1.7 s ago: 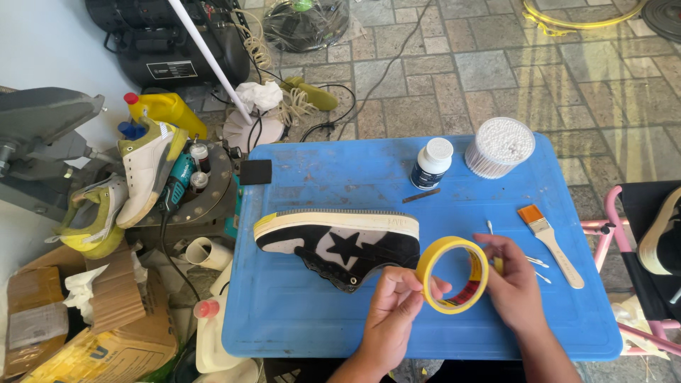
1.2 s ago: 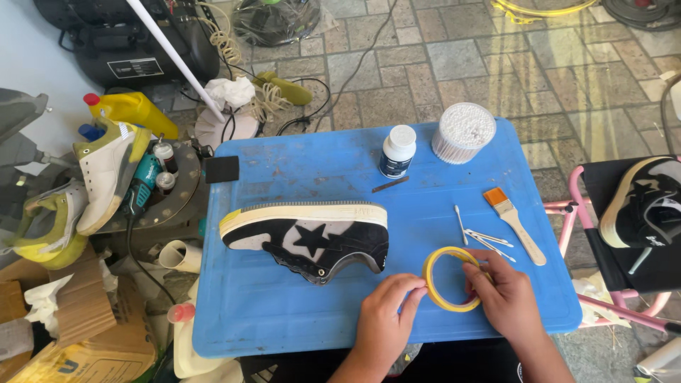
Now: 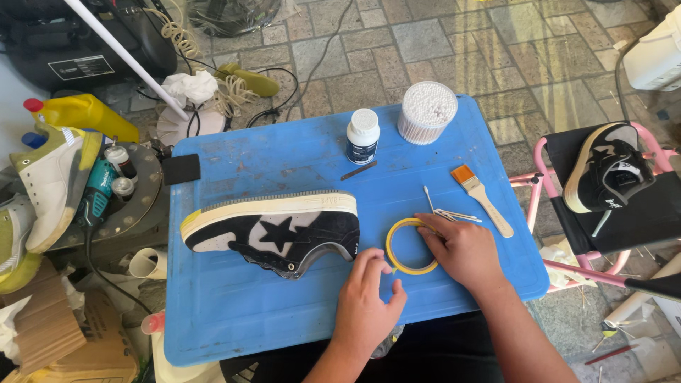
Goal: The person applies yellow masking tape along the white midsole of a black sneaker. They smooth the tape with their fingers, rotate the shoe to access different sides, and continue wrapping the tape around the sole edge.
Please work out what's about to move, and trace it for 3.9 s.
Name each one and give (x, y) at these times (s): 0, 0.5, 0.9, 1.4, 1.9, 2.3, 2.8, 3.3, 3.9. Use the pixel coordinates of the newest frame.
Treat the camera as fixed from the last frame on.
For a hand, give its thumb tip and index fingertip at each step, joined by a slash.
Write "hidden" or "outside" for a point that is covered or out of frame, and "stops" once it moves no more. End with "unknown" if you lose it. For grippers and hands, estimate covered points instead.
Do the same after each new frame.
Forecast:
left hand: (398, 283)/(385, 272) (401, 274)/(393, 274) (408, 283)/(400, 282) (406, 287)/(399, 281) (405, 286)/(400, 279) (403, 289)/(398, 285) (401, 293)/(397, 289) (402, 292)/(396, 291) (346, 299)/(331, 308)
right hand: (420, 232)/(417, 217) (420, 228)/(418, 213) (444, 243)/(449, 224) (421, 293)/(425, 283) (421, 289)/(421, 282) (420, 292)/(420, 285) (419, 296)/(417, 289) (422, 297)/(421, 290) (456, 279)/(459, 272)

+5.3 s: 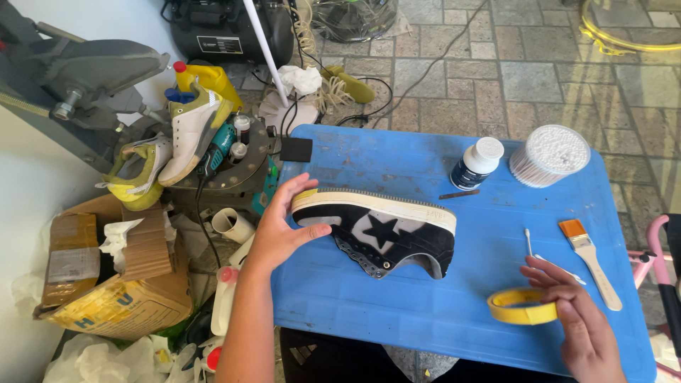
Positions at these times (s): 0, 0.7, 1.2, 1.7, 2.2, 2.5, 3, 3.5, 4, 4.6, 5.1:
yellow masking tape roll: (524, 306) (518, 225) (447, 226) (450, 228) (451, 233) (448, 233) (436, 245) (428, 262) (437, 266) (435, 257) (441, 276)
black star sneaker with white midsole: (376, 230) (446, 310) (457, 319) (457, 319) (457, 319) (457, 319) (457, 319) (457, 319) (457, 319) (451, 318) (450, 324)
left hand: (331, 232)/(307, 177) (394, 302)/(383, 261) (404, 238)/(385, 231) (422, 236)/(403, 221) (402, 231)/(402, 226) (421, 240)/(415, 235) (401, 258)/(396, 256) (377, 264)/(376, 269) (381, 271)/(374, 275) stops
right hand: (561, 306)/(541, 304) (536, 251)/(526, 243) (463, 239)/(456, 236) (446, 253)/(456, 238) (451, 262)/(456, 243) (442, 266)/(455, 245) (437, 281)/(449, 261) (443, 277)/(432, 251) (455, 272)/(444, 255) (449, 264)/(446, 252) (456, 275)/(466, 261)

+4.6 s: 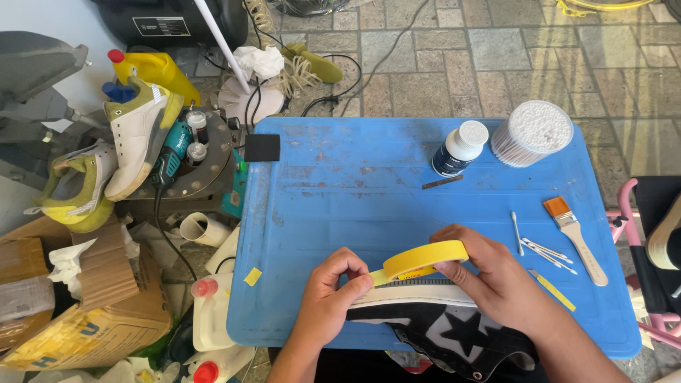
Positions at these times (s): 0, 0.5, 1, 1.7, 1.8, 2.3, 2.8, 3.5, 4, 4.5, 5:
yellow masking tape roll: (425, 260) (433, 279) (435, 276) (437, 287) stops
right hand: (440, 266)/(435, 253) (447, 276)/(457, 261) (457, 284)/(451, 261) (462, 295)/(455, 275) (461, 294)/(453, 274) (459, 290)/(452, 269) stops

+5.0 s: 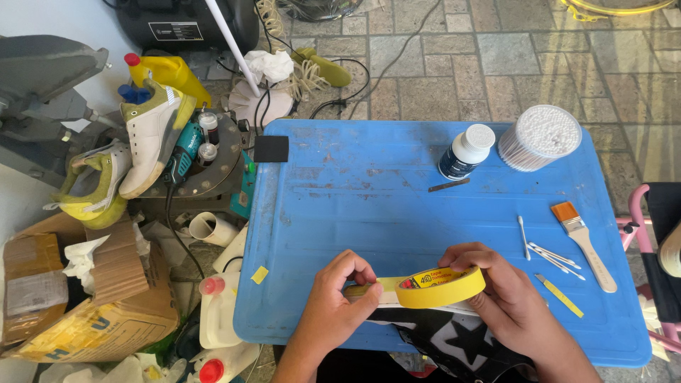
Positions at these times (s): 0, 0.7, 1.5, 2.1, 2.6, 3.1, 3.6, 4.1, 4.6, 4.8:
left hand: (378, 285)/(367, 284) (385, 287)/(377, 284) (388, 288)/(383, 284) (389, 288)/(383, 285) (388, 291)/(381, 286) (391, 292)/(385, 285) (391, 294)/(384, 286) (389, 296)/(384, 287) (389, 292)/(381, 287) (395, 291)/(380, 288)
right hand: (463, 291)/(455, 267) (463, 290)/(454, 268) (461, 289)/(453, 268) (457, 289)/(446, 266) (457, 292)/(445, 267) (460, 293)/(448, 254) (459, 292)/(446, 255) (457, 291)/(445, 255) (461, 289)/(449, 250) (469, 289)/(457, 249)

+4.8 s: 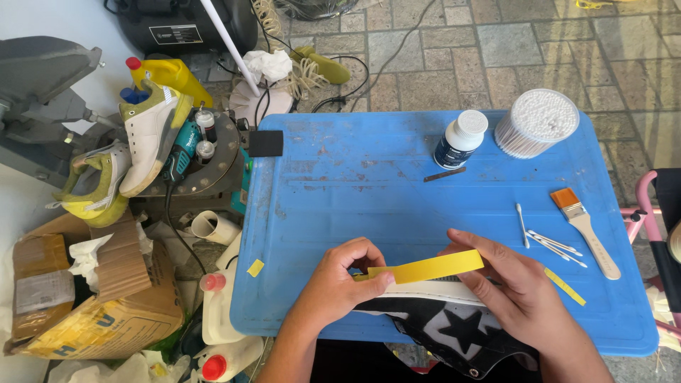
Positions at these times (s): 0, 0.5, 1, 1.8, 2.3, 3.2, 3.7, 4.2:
left hand: (391, 278)/(377, 275) (392, 278)/(378, 276) (390, 279)/(378, 276) (392, 282)/(379, 276) (393, 281)/(388, 273) (399, 274)/(391, 270) (399, 276)/(391, 272) (401, 279)/(397, 268)
right hand: (466, 274)/(454, 234) (465, 277)/(454, 232) (464, 278)/(453, 233) (463, 278)/(457, 230) (464, 278)/(459, 227) (471, 275)/(467, 233) stops

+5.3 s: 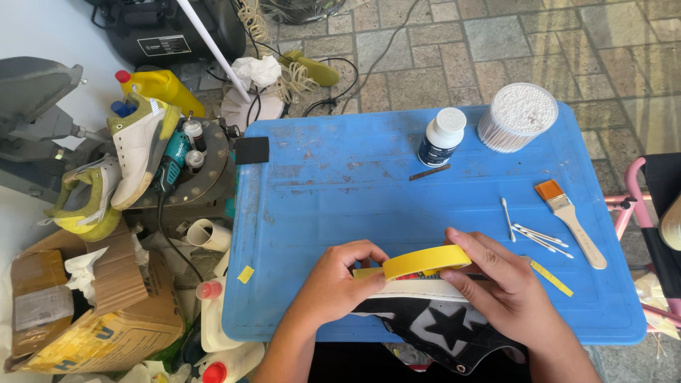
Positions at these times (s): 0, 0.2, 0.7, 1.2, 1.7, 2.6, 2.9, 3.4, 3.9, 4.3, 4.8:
left hand: (385, 277)/(386, 269) (380, 275)/(384, 270) (381, 280)/(385, 269) (362, 276)/(380, 263) (386, 271)/(383, 266) (379, 277)/(374, 269) (381, 276)/(375, 271) (382, 280)/(375, 274) stops
right hand: (451, 281)/(449, 230) (450, 280)/(449, 229) (452, 276)/(450, 226) (457, 273)/(457, 223) (448, 274)/(447, 221) (443, 269)/(438, 220) (446, 268)/(442, 219) (447, 267)/(443, 220) (446, 269)/(441, 224) stops

